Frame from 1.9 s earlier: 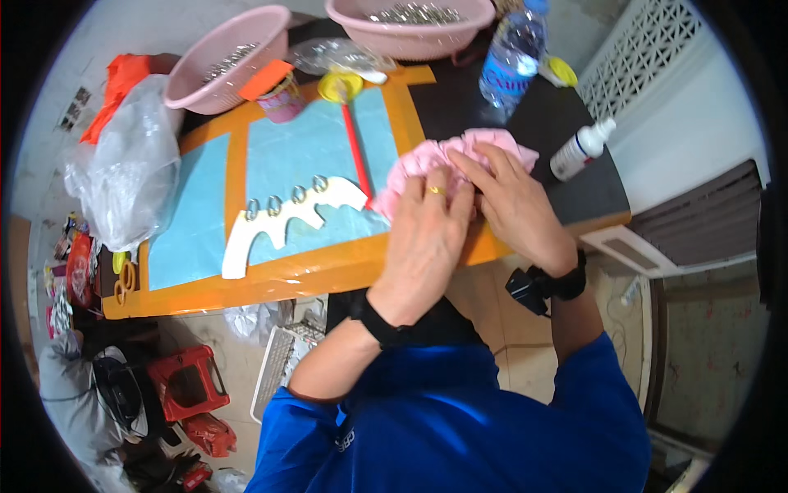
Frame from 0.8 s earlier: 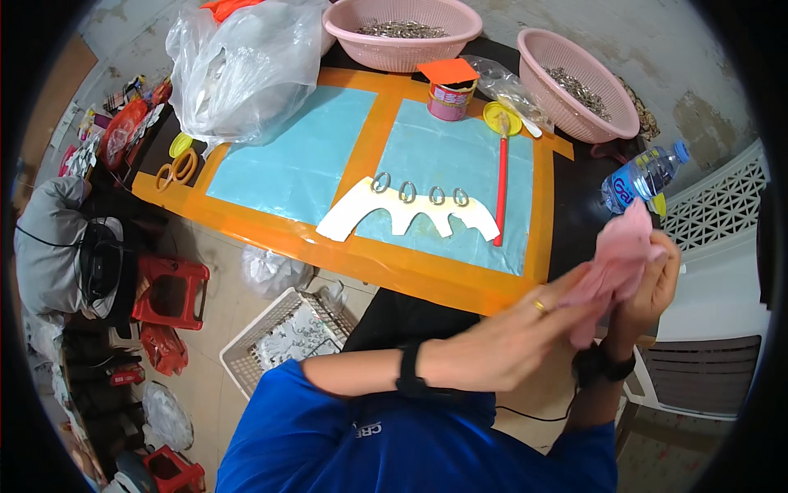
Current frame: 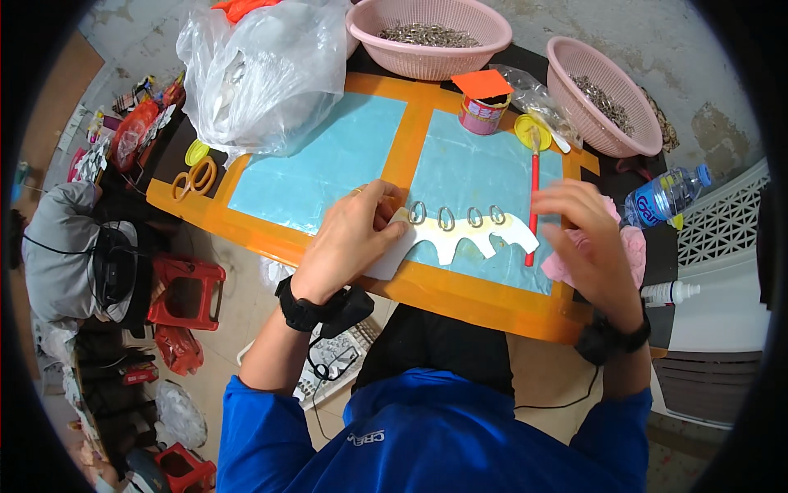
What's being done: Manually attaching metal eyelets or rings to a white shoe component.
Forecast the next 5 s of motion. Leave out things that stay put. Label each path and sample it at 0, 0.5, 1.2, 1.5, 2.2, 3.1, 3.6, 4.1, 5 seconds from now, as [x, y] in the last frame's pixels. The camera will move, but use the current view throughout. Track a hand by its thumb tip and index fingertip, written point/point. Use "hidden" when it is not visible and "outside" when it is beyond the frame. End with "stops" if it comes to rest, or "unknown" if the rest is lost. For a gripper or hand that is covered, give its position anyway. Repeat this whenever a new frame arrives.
white shoe component: [451, 234] [443, 247] [442, 248] [442, 248] [443, 248] [443, 253] [445, 256] [449, 259] [444, 254]
metal ring: [417, 212] [420, 223] [419, 224] [420, 224] [420, 224] [424, 231] stops
left hand: [402, 224]/[394, 194] [408, 239]/[406, 218] [401, 237]/[386, 202] [409, 241]/[394, 208] [412, 238]/[395, 193] [415, 240]/[396, 186] [413, 237]/[399, 189] [410, 242]/[412, 214] [415, 240]/[418, 215]
right hand: [547, 231]/[541, 209] [442, 226]/[431, 206] [433, 222]/[424, 207] [433, 222]/[424, 206] [432, 223]/[424, 207] [433, 229]/[434, 224] [434, 230]/[437, 224] stops

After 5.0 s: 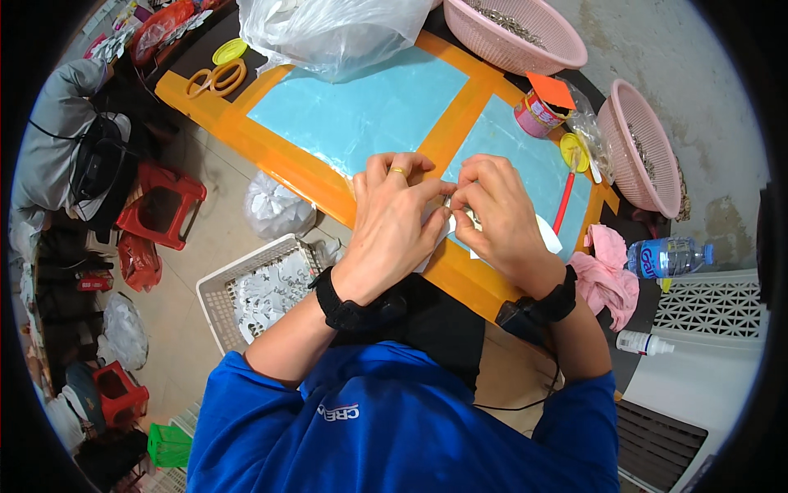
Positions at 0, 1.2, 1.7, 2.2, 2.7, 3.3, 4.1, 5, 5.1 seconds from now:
white shoe component: [465, 234] [471, 232] [470, 231] [458, 233] [448, 228] stops
left hand: [439, 212]/[450, 187] [440, 214]/[452, 189] [440, 213]/[440, 186] [434, 217]/[433, 195] [432, 206]/[442, 189] [433, 205]/[441, 192] [439, 197]/[442, 177] [433, 207]/[437, 191] [432, 209]/[438, 191]
right hand: [458, 212]/[465, 203] [469, 209]/[469, 178] [458, 210]/[466, 173] [457, 211]/[464, 167] [453, 211]/[459, 156] stops

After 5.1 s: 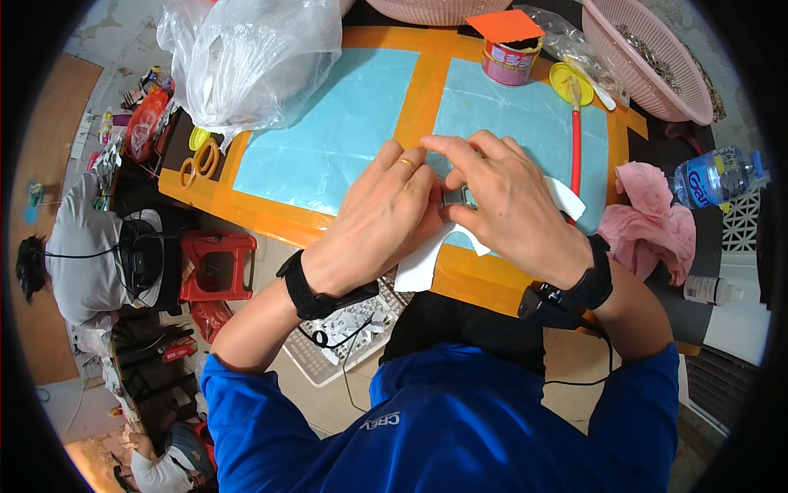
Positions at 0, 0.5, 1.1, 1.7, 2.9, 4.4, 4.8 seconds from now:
left hand: [429, 212]/[426, 193] [427, 222]/[420, 208] [426, 212]/[431, 190] stops
right hand: [454, 206]/[433, 146] [444, 213]/[431, 156] [447, 209]/[429, 148] [454, 205]/[434, 145] [449, 212]/[429, 151] [446, 212]/[449, 188] [459, 212]/[452, 191]

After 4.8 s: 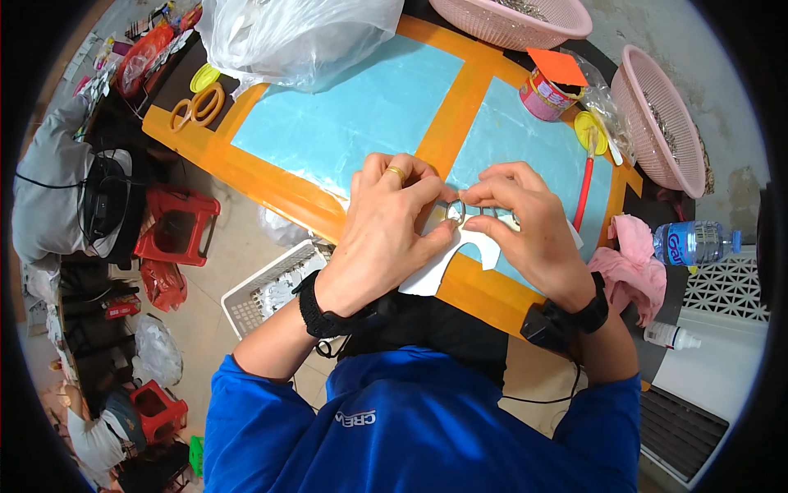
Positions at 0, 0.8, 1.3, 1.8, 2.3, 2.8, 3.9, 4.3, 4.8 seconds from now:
white shoe component: [472, 239] [478, 239] [476, 236] [455, 244] [460, 241] [470, 240] [476, 238] [470, 242] [453, 249]
left hand: [443, 226]/[446, 197] [440, 253]/[454, 226] [445, 271]/[453, 230] [447, 280]/[452, 228] [446, 285]/[453, 241] stops
right hand: [470, 223]/[468, 201] [505, 226]/[470, 180] [479, 214]/[467, 198] [470, 221]/[469, 213] [478, 229]/[473, 221] [474, 214]/[464, 172] [476, 210]/[476, 194] [470, 214]/[471, 184] [460, 220]/[468, 201]

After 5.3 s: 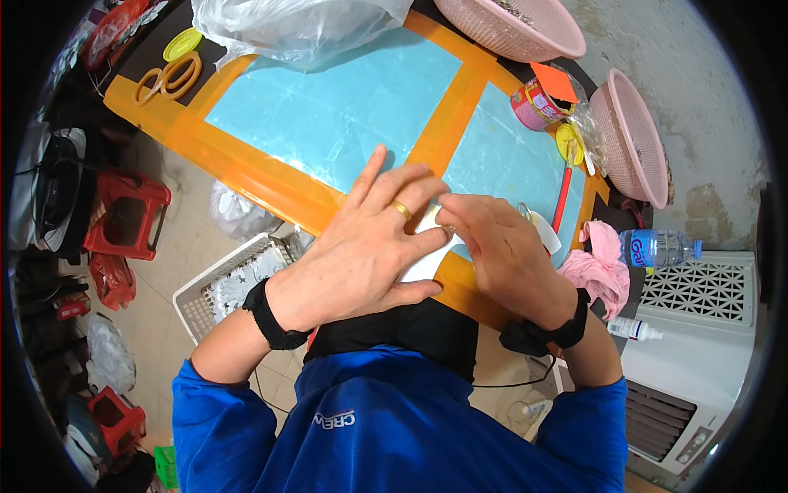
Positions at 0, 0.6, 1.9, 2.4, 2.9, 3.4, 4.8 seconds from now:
white shoe component: [441, 244] [441, 243] [466, 244] stops
left hand: [430, 283]/[446, 236] [418, 269]/[433, 224] [413, 259]/[439, 231] [410, 255]/[449, 233] [417, 255]/[453, 231] [418, 257]/[453, 231] [419, 268]/[449, 235]
right hand: [461, 235]/[443, 198] [465, 243]/[449, 210] [467, 225]/[456, 208] [459, 224]/[452, 209] [459, 219]/[459, 208] [464, 217]/[458, 212] [470, 231]/[469, 219]

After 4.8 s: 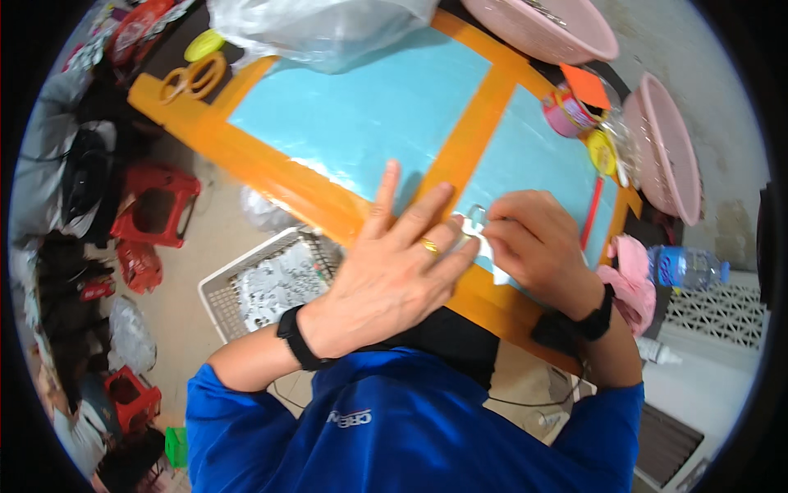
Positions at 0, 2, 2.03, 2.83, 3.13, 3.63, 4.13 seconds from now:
left hand: [440, 277]/[473, 246] [446, 233]/[458, 224] [445, 233]/[458, 224] [447, 257]/[476, 234] [453, 260]/[479, 234] [464, 264]/[476, 236] [459, 269]/[479, 237]
right hand: [495, 242]/[494, 230] [479, 229]/[486, 225] [479, 229]/[486, 225] [480, 224]/[481, 214] [480, 227]/[482, 214] [487, 235]/[487, 220] [487, 225]/[480, 215]

